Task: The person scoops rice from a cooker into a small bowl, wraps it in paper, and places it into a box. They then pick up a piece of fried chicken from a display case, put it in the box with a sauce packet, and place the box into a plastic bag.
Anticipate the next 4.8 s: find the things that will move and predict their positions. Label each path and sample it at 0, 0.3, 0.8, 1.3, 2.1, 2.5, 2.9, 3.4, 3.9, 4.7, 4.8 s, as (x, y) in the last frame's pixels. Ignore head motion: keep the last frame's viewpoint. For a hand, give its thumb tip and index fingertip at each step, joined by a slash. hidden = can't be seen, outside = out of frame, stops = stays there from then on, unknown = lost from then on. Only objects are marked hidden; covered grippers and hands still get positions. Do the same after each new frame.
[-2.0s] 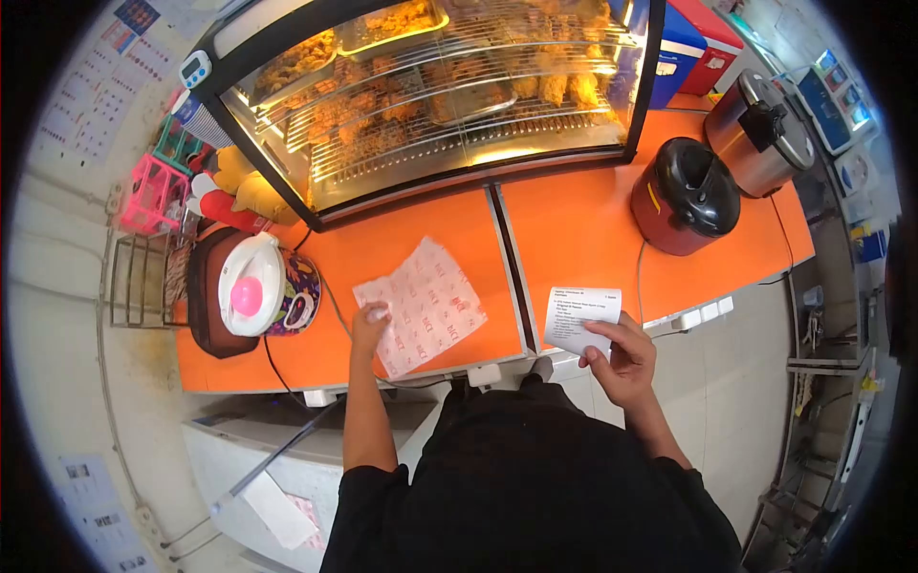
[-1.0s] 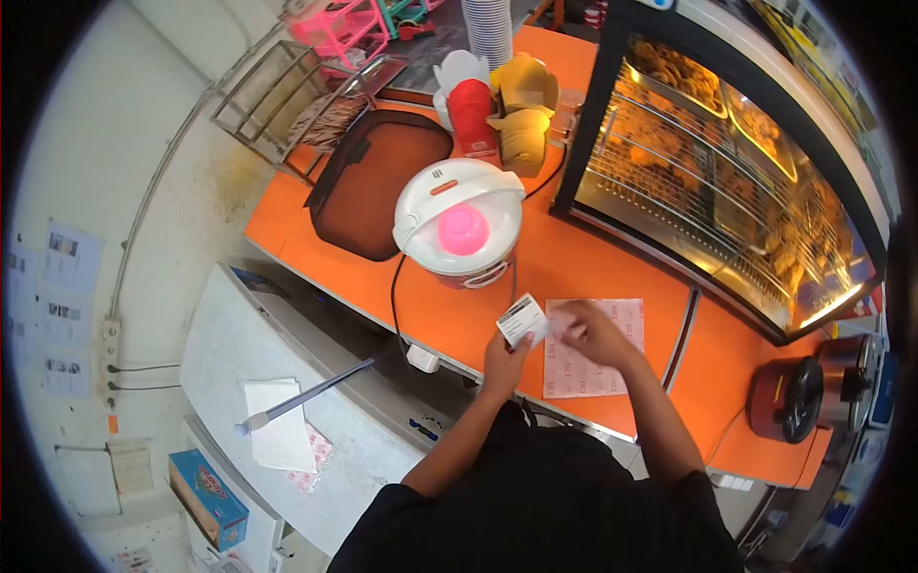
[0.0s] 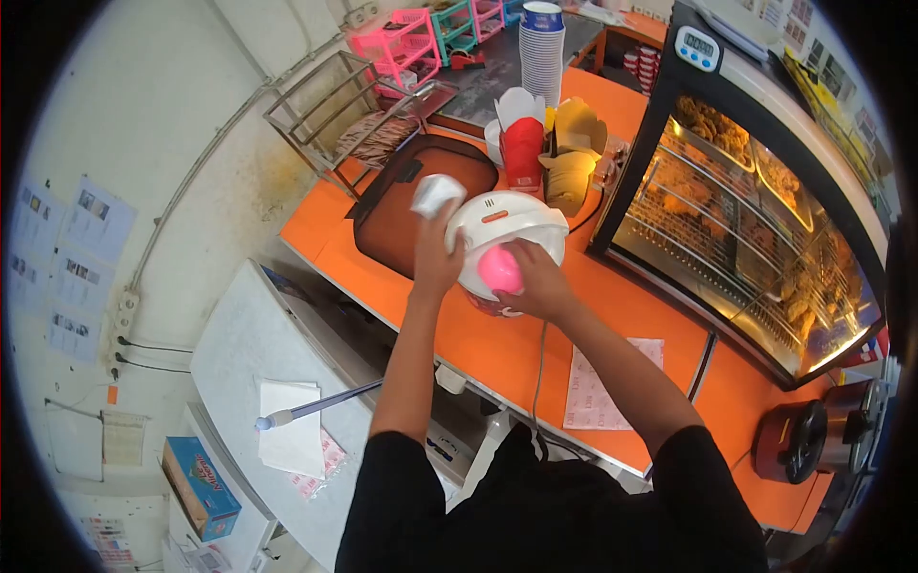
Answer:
white order receipt: (436, 195) (487, 197) hidden hidden (499, 380) (513, 367) (509, 366) (513, 368) (501, 369) (511, 370) (513, 369)
small pink bowl: (501, 269) (625, 352) (643, 398) (594, 364) (487, 227) (490, 225) (490, 225) (484, 257) (487, 241) (481, 267) (482, 268)
white rice cooker lid: (506, 241) (509, 246) (552, 212) (584, 180) stops
portion of red rice: hidden hidden hidden hidden hidden hidden hidden hidden (475, 252) (469, 277) (470, 278)
left hand: (460, 231)/(452, 206) (497, 212)/(497, 208) (561, 185)/(589, 152) (643, 108)/(646, 91) (486, 352)/(455, 319) (498, 344)/(463, 311) (496, 341)/(464, 306) (505, 340)/(475, 302) (491, 342)/(465, 308) (504, 342)/(485, 309) (506, 342)/(488, 309)
right hand: (504, 292)/(508, 246) (633, 361)/(633, 333) (670, 392)/(648, 386) (622, 365)/(609, 364) (500, 241)/(485, 209) (498, 241)/(491, 213) (496, 244)/(489, 215) (489, 270)/(485, 248) (492, 257)/(487, 244) (485, 281)/(481, 256) (486, 280)/(482, 257)

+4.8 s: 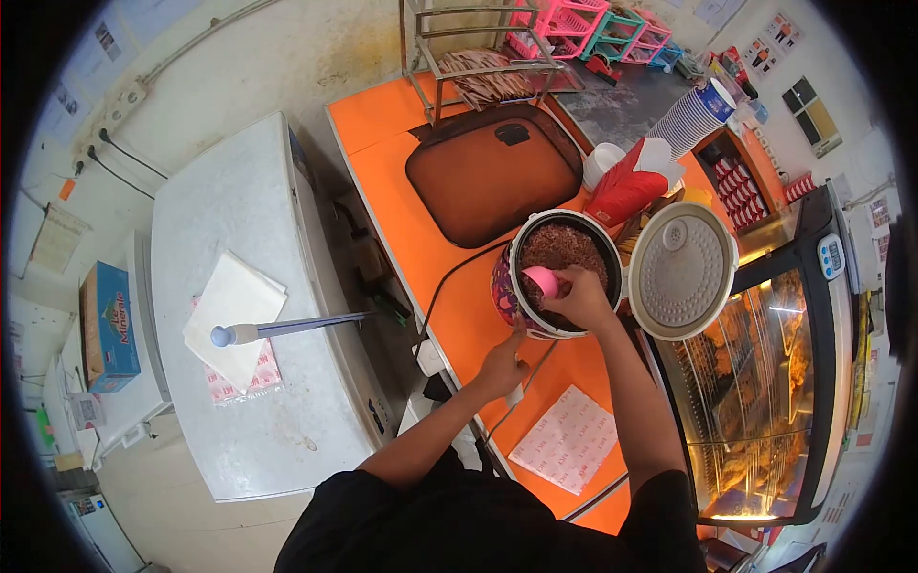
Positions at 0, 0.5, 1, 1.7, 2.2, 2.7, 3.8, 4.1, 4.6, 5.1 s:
white order receipt: (514, 394) (492, 401) (490, 406) (508, 384) (487, 351) (588, 229) (464, 322) (617, 304) (575, 328) (584, 376)
small pink bowl: (542, 282) (572, 276) (614, 335) (550, 279) (604, 312) (632, 395) (587, 284) (613, 397) (601, 477) (594, 471)
white rice cooker lid: (681, 271) (681, 271) (681, 271) (681, 271) (681, 271) (681, 271) (681, 271) (681, 271) (620, 256) (571, 274)
portion of red rice: (531, 288) (569, 274) (608, 333) (537, 283) (598, 309) (626, 392) (579, 281) (607, 393) (597, 475) (590, 469)
left hand: (522, 365)/(521, 323) (501, 370)/(507, 344) (512, 379)/(517, 358) (525, 358)/(520, 311) (508, 324)/(516, 306) (664, 223)/(663, 207) (485, 297)/(496, 271) (683, 286)/(715, 276) (654, 323)/(682, 307) (600, 385)/(612, 376)
right hand: (547, 301)/(554, 274) (587, 283)/(582, 286) (629, 347)/(614, 342) (551, 302)/(560, 278) (620, 326)/(604, 319) (637, 410)/(623, 399) (599, 295)/(587, 293) (626, 404)/(607, 386) (613, 485)/(602, 465) (609, 472)/(596, 457)

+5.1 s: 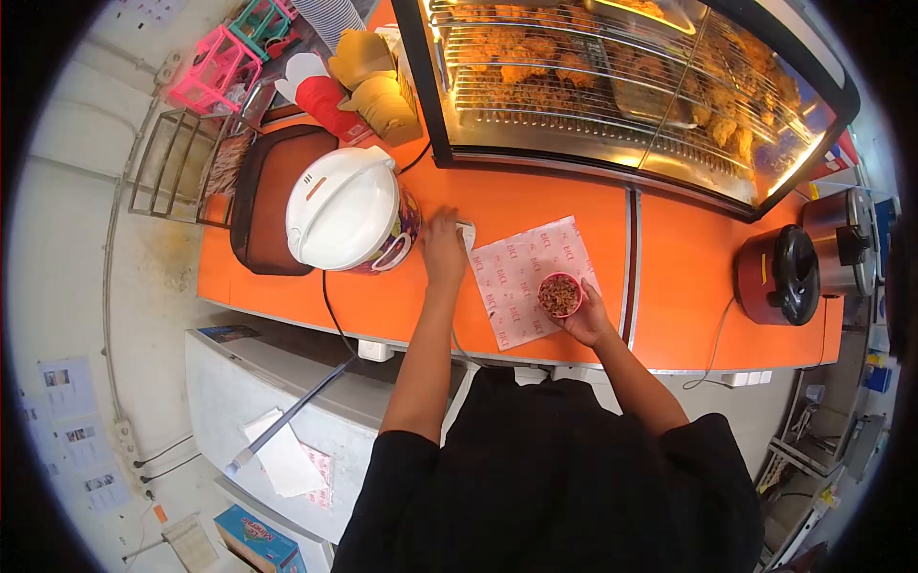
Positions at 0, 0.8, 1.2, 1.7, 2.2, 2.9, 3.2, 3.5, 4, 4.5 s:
pink printed wrapping paper: (534, 279) (561, 295) (559, 300) (558, 299) (555, 303) (548, 319) (550, 326) (542, 326) (536, 322) (532, 323)
white order receipt: (466, 236) (448, 241) stops
small pink bowl: (559, 295) (544, 303) (545, 307) (548, 303) (541, 314) (599, 244) (611, 238) stops
portion of red rice: (558, 295) hidden hidden hidden hidden (535, 310) hidden hidden hidden hidden
left hand: (461, 236)/(460, 219) (525, 330)/(525, 267) (520, 331)/(523, 268) (518, 333)/(524, 269) (518, 333)/(493, 282) (510, 298)/(506, 294) (521, 329)/(523, 321) (492, 330)/(493, 321) (492, 323)/(485, 323) (512, 352)/(510, 359)
right hand: (583, 279)/(556, 279) (539, 322)/(541, 295) (541, 323)/(537, 299) (546, 327)/(539, 302) (545, 330)/(539, 305) (591, 252)/(606, 219) (544, 322)/(527, 297) (547, 348)/(534, 318) (548, 355)/(538, 321) (553, 360)/(546, 328)

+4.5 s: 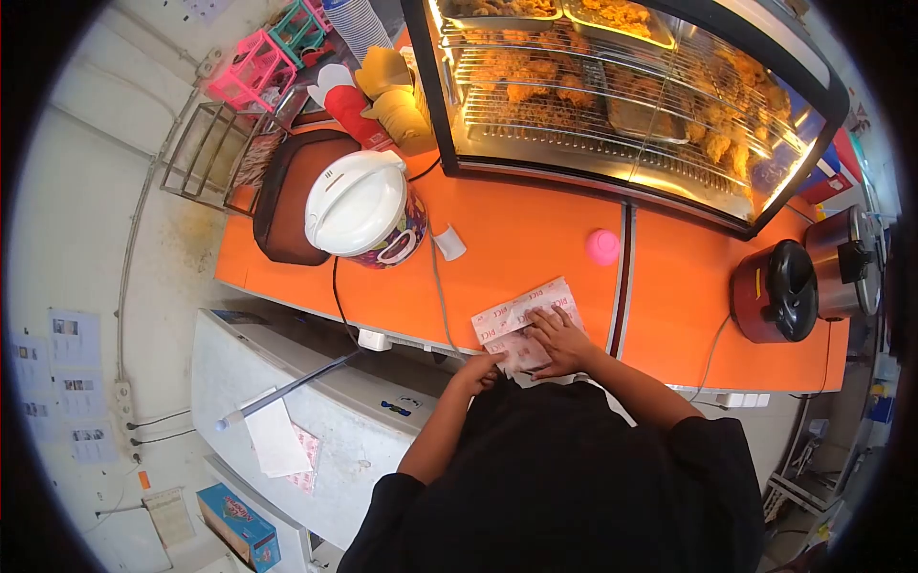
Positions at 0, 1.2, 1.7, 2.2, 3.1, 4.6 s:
pink printed wrapping paper: (524, 327) (522, 313) (524, 317) (523, 313) (535, 333) (639, 369)
small pink bowl: (602, 246) (602, 246) (602, 246) (602, 246) (602, 246) (614, 261)
left hand: (500, 350)/(498, 357) (494, 313)/(490, 301) (503, 339)/(503, 326) (500, 327)/(496, 316) (532, 337)/(536, 322) (614, 280)/(620, 245)
right hand: (536, 356)/(531, 325) (548, 294)/(545, 287) (553, 323)/(547, 312) (554, 305)/(551, 300) (544, 320)/(542, 318) (656, 358)/(646, 350)

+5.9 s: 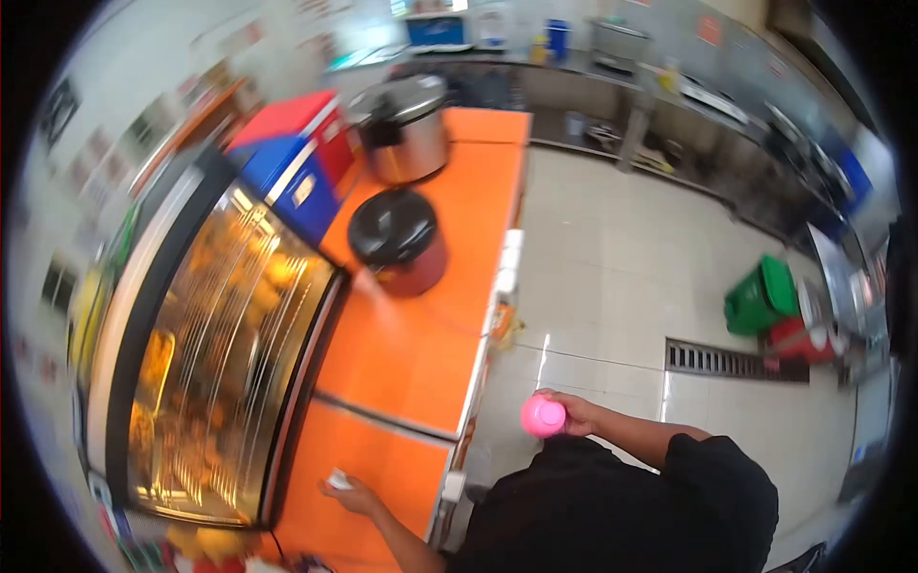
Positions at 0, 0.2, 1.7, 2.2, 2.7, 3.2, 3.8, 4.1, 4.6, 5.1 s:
pink printed wrapping paper: hidden hidden hidden (543, 60) (487, 54) (423, 71) (381, 77) (346, 97) (299, 112) (277, 123)
white order receipt: (340, 480) (497, 375) (602, 103) (541, 64) (482, 53) (415, 60) (365, 73) (324, 91) (277, 111) (252, 165)
small pink bowl: (544, 415) (604, 367) (626, 95) (549, 65) (493, 56) (428, 68) (375, 78) (338, 96) (291, 114) (275, 128)
left hand: (344, 475)/(319, 476) (496, 376)/(472, 366) (602, 103)/(604, 104) (549, 63)/(540, 63) (494, 50)/(486, 53) (431, 61)/(421, 57) (378, 72)/(370, 68) (337, 89)/(329, 87) (289, 108)/(281, 106) (256, 164)/(251, 168)
right hand: (546, 392)/(534, 394) (611, 347)/(597, 348) (631, 86)/(624, 91) (550, 56)/(544, 62) (488, 50)/(485, 53) (420, 68)/(417, 72) (363, 78)/(375, 86) (331, 101)/(341, 105) (287, 116)/(295, 121) (269, 121)/(273, 128)

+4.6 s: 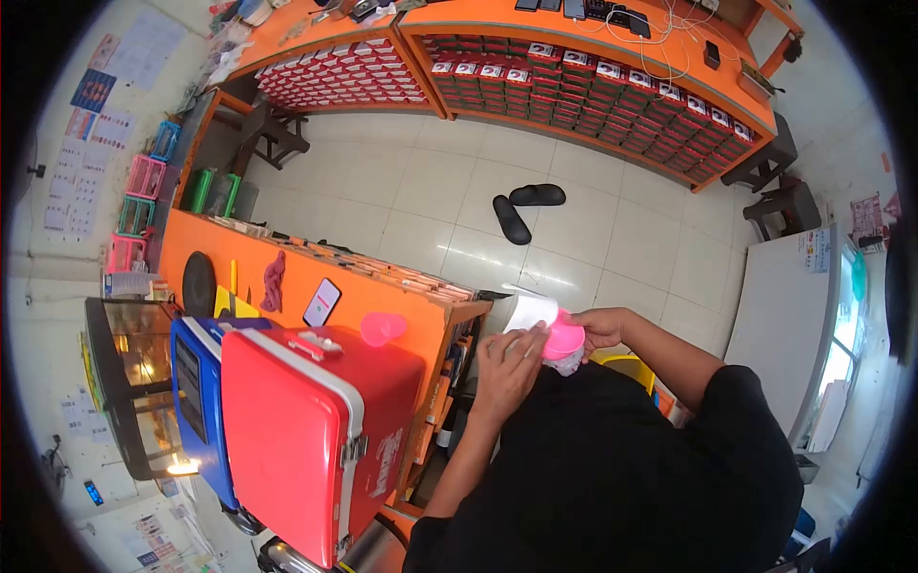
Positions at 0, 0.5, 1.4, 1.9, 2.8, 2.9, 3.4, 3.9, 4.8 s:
pink printed wrapping paper: (567, 362) (629, 203) (667, 147) (681, 125) (702, 246) (700, 234) (683, 165) (666, 140) hidden
white order receipt: (531, 312) (439, 204) (592, 120) (571, 48) (553, 32) (547, 27) outside stops
small pink bowl: (562, 337) (629, 187) (606, 124) (577, 34) (562, 18) stops
left hand: (538, 360)/(545, 333) (451, 209)/(440, 196) (603, 101)/(602, 100) (568, 31)/(570, 42) (541, 11)/(547, 21) (533, 9)/(535, 17) (510, 0)/outside stops
right hand: (562, 314)/(547, 342) (638, 170)/(626, 182) (612, 113)/(602, 120) (684, 120)/(677, 120) (701, 237)/(697, 236) (700, 233)/(693, 234) (690, 159)/(687, 165) (673, 134)/(674, 142) (654, 177)/(657, 185)

